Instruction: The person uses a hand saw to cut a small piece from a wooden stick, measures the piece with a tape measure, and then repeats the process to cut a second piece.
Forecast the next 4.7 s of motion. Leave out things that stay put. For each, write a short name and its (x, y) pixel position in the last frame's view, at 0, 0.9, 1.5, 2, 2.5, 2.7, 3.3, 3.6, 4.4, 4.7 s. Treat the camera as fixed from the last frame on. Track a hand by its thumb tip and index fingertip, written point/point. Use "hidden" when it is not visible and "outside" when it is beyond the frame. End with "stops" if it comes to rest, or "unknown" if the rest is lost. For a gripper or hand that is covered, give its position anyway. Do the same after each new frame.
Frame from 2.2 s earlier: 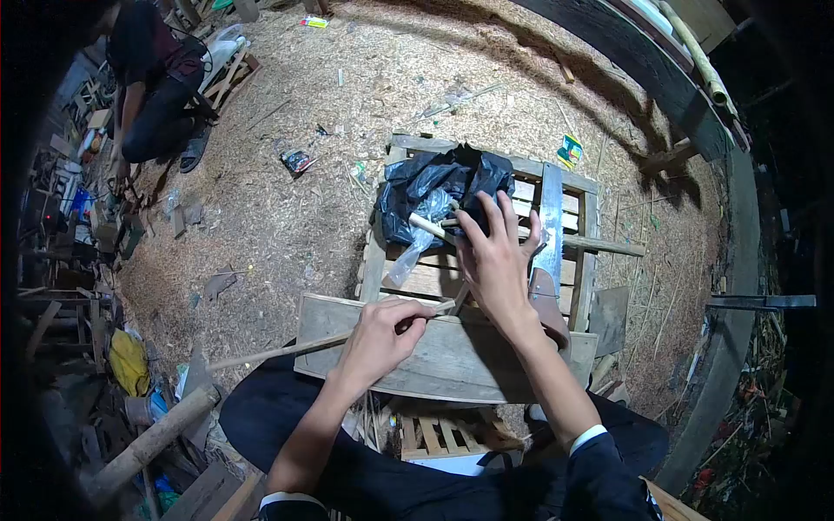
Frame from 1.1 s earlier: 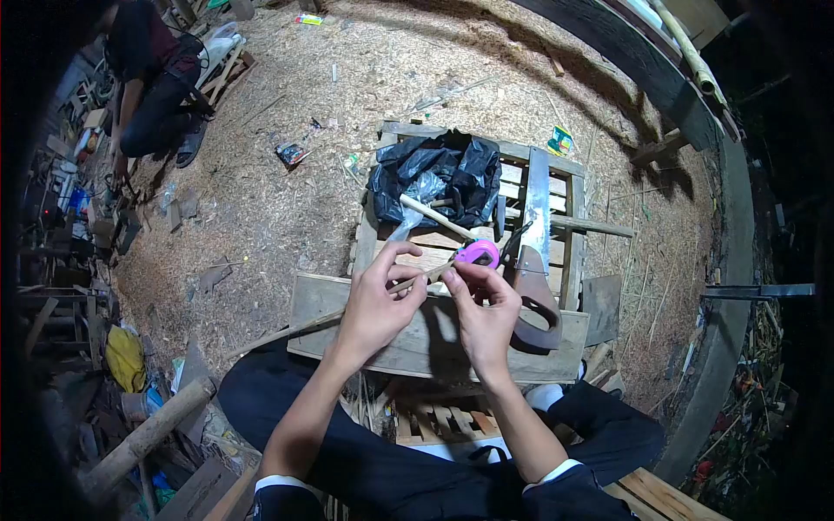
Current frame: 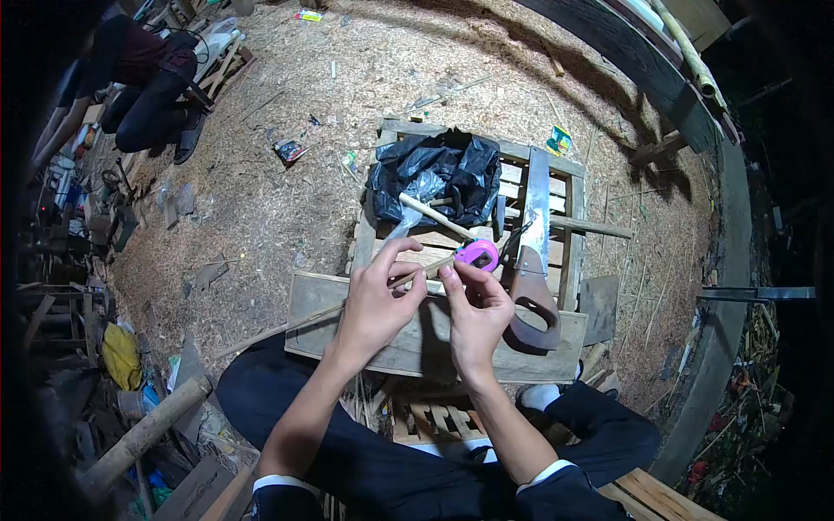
long thin wooden stick: (332, 310) (343, 326) (423, 354) (506, 358) stops
hand saw with brown handle: (534, 245) (529, 247) (596, 316) (599, 354) (589, 355) (581, 358) (571, 358) (569, 363) stops
left hand: (422, 273)/(416, 244) (442, 292)/(440, 277) (513, 341)/(510, 329) (580, 362)/(584, 353) (566, 367)/(587, 358) (572, 362)/(578, 355) (571, 364)/(582, 356) (562, 367)/(585, 354) stops
right hand: (445, 267)/(450, 262) (509, 328)/(538, 300) (632, 415)/(632, 380) (598, 429)/(611, 414) (590, 424)/(599, 409) (586, 422)/(598, 408) (576, 425)/(588, 409) (569, 427)/(584, 415) (571, 431)/(586, 420) (570, 435)/(584, 424)

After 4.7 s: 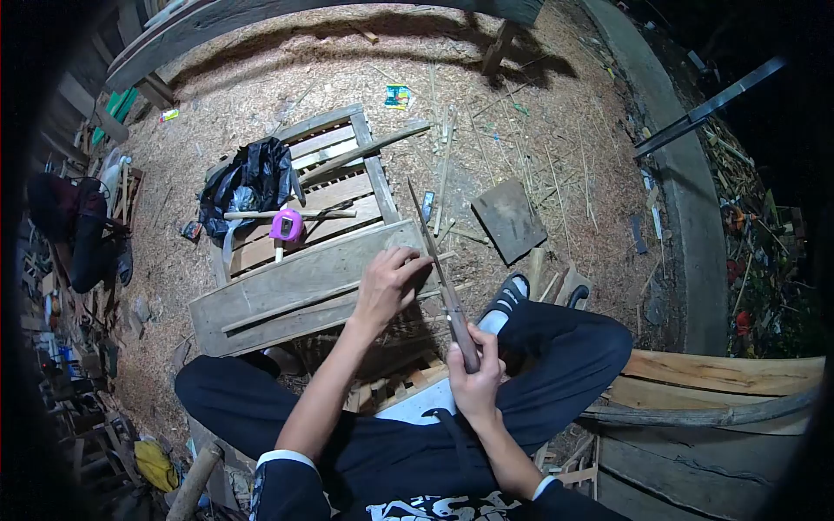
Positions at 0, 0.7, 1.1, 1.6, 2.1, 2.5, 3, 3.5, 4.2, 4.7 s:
hand saw with brown handle: (442, 276) (442, 284) (445, 284) (442, 283) (442, 276) (442, 285) (434, 275) (447, 292) (441, 278) (446, 307)
left hand: (410, 282)/(429, 256) (412, 282)/(426, 255) (413, 280)/(426, 255) (413, 278)/(426, 256) (419, 270)/(425, 256) (416, 273)/(424, 255) (412, 274)/(423, 255) (415, 272)/(425, 256) (417, 272)/(424, 257) (423, 264)/(419, 253)
right hand: (453, 346)/(469, 329) (456, 350)/(471, 333) (453, 343)/(469, 328) (456, 349)/(468, 326) (460, 341)/(473, 317) (456, 348)/(468, 327) (447, 337)/(457, 312) (461, 355)/(468, 337) (457, 338)/(467, 322) (458, 369)/(468, 350)

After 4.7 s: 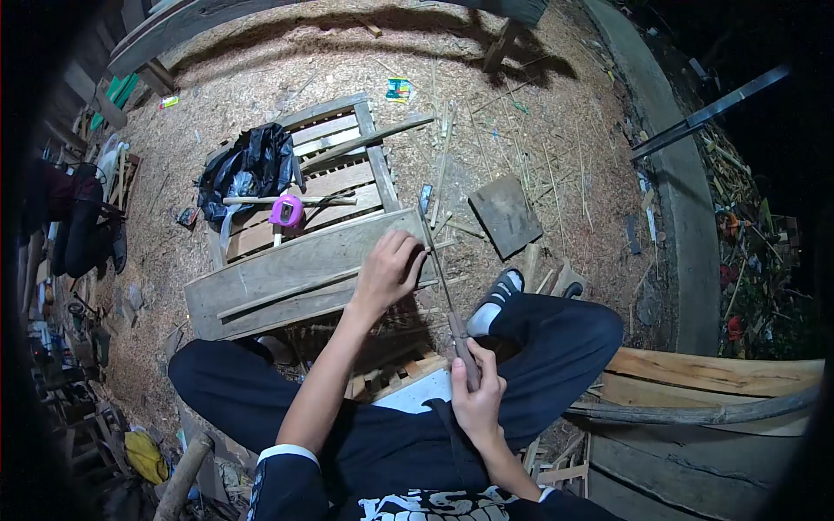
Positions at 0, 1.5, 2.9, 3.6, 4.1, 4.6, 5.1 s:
hand saw with brown handle: (446, 294) (444, 272) (440, 259) (443, 270) (439, 263) (450, 287) (449, 290)
right hand: (456, 356)/(466, 337) (459, 333)/(467, 317) (456, 318)/(467, 302) (459, 332)/(469, 315) (453, 315)/(462, 300) (467, 342)/(475, 327) (465, 347)/(475, 331)

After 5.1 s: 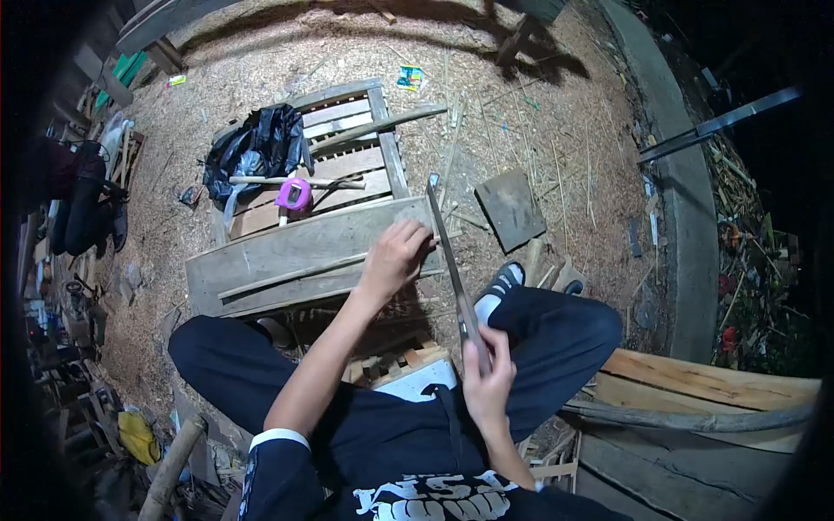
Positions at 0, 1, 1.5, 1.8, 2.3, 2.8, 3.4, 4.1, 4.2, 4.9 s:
hand saw with brown handle: (456, 280) (448, 252) (456, 281) (458, 285) (454, 280) (447, 250) (451, 266) (451, 258) (452, 256) (447, 239)
right hand: (469, 338)/(479, 322) (461, 313)/(471, 298) (471, 342)/(480, 327) (470, 340)/(480, 323) (465, 342)/(474, 329) (458, 301)/(465, 289) (465, 324)/(476, 310) (459, 317)/(469, 303) (458, 318)/(466, 303) (460, 297)/(469, 283)

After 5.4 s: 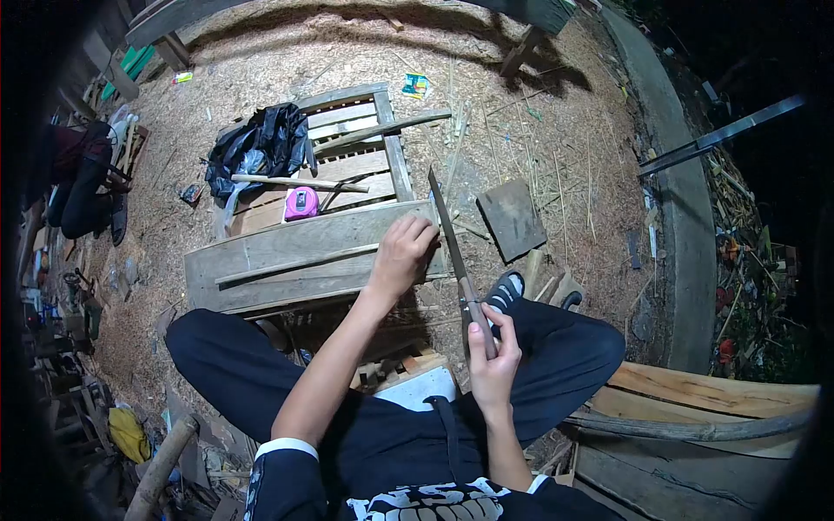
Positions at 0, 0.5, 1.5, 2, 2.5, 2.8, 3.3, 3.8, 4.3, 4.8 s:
long thin wooden stick: (336, 255) (338, 257) (339, 267) (341, 266) (325, 239) (265, 262) (193, 277) (194, 277) (204, 280) (245, 273)
hand saw with brown handle: (457, 262) (462, 278) (466, 267) (469, 274) (474, 267) (398, 268) (345, 253) (342, 180) (326, 192) (333, 194)
left hand: (429, 242)/(435, 227) (430, 241)/(431, 232) (433, 240)/(434, 228) (440, 238)/(437, 229) (431, 217)/(438, 202) (344, 227)/(347, 212) (255, 231)/(255, 217) (256, 239)/(251, 222) (276, 250)/(279, 234) (328, 253)/(325, 235)
right hand: (474, 322)/(481, 308) (479, 341)/(485, 328) (493, 303)/(496, 298) (490, 326)/(497, 312) (493, 358)/(504, 336) (438, 362)/(449, 334) (383, 350)/(395, 320) (349, 234)/(355, 207) (355, 240)/(345, 211) (353, 247)/(346, 231)

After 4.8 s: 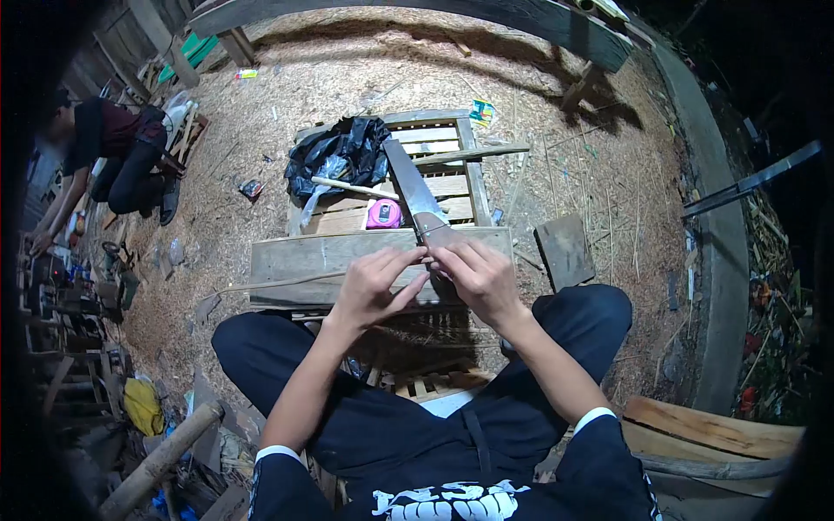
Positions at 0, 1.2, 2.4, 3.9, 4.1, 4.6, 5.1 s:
long thin wooden stick: (334, 274) (317, 284) (325, 275) (320, 282) (321, 280) (322, 273) (315, 271)
left hand: (421, 266)/(422, 249) (406, 263)/(411, 245) (422, 295)/(423, 283) (412, 263)/(414, 246) (411, 260)/(412, 244) (414, 245)/(418, 226) (405, 244)/(407, 226)
right hand: (443, 264)/(439, 247) (428, 255)/(424, 243) (439, 297)/(427, 278) (431, 255)/(429, 243) (428, 251)/(430, 241) (430, 247)/(435, 237) (427, 236)/(436, 226)

